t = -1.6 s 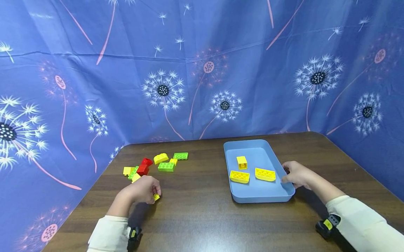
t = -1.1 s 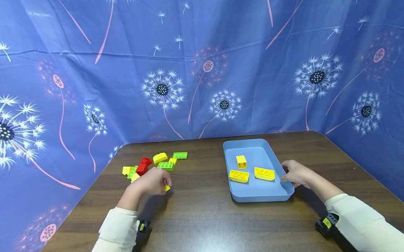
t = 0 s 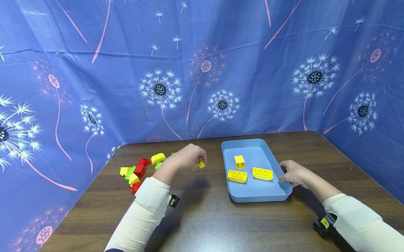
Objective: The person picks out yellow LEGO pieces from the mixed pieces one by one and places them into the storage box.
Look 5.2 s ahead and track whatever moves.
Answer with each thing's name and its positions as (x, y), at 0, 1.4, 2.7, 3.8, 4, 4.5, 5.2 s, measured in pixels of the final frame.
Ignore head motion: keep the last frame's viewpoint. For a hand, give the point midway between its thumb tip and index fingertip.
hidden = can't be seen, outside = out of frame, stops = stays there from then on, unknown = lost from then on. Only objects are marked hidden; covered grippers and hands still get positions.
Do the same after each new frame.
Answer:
small narrow yellow LEGO piece: (201, 165) (247, 154) (262, 162) stops
left hand: (204, 166) (252, 157) (260, 163) (247, 160) (240, 161) (220, 164) (190, 171)

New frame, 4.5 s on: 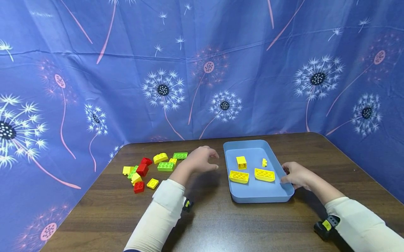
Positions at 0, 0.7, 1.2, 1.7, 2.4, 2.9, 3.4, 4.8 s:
flat square yellow LEGO plate: (153, 183) (153, 183) (153, 183) (155, 183) (157, 183) (162, 181) (177, 175) (229, 163)
left hand: (222, 164) (192, 171) (174, 176) (165, 185) (159, 188) (165, 186) (179, 179) (234, 167)

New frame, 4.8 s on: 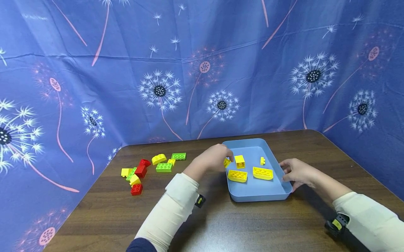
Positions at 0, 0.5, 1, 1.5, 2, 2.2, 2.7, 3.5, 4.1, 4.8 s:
flat square yellow LEGO plate: (227, 162) (244, 161) (258, 159) (261, 157) (252, 165) stops
left hand: (232, 166) (251, 165) (264, 162) (264, 159) (258, 164) (258, 161) (259, 156) (243, 160) (229, 167) (209, 171)

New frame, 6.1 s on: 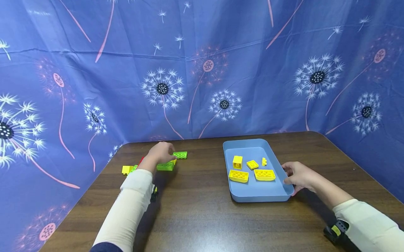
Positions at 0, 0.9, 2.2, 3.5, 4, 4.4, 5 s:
curved yellow LEGO brick: hidden (162, 156) (162, 150) (189, 150) (204, 148) (217, 147) (233, 148)
left hand: (177, 156) (161, 157) (164, 152) (191, 151) (207, 149) (220, 148) (237, 149)

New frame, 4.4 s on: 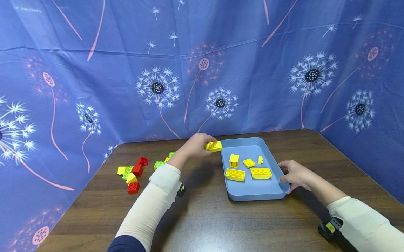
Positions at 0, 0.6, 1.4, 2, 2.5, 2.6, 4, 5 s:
curved yellow LEGO brick: (213, 146) (229, 147) (236, 151) (232, 151) stops
left hand: (217, 147) (233, 148) (239, 151) (237, 152) (237, 152) (236, 152) (210, 162) (182, 161)

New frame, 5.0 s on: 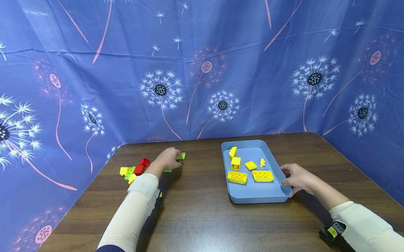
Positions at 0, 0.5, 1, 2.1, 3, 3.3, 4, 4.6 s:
small yellow LEGO piece: hidden hidden hidden hidden (203, 156) (209, 156) (225, 153) (243, 152)
left hand: (184, 163) (178, 163) (175, 164) (179, 161) (206, 158) (213, 158) (231, 156) (247, 155)

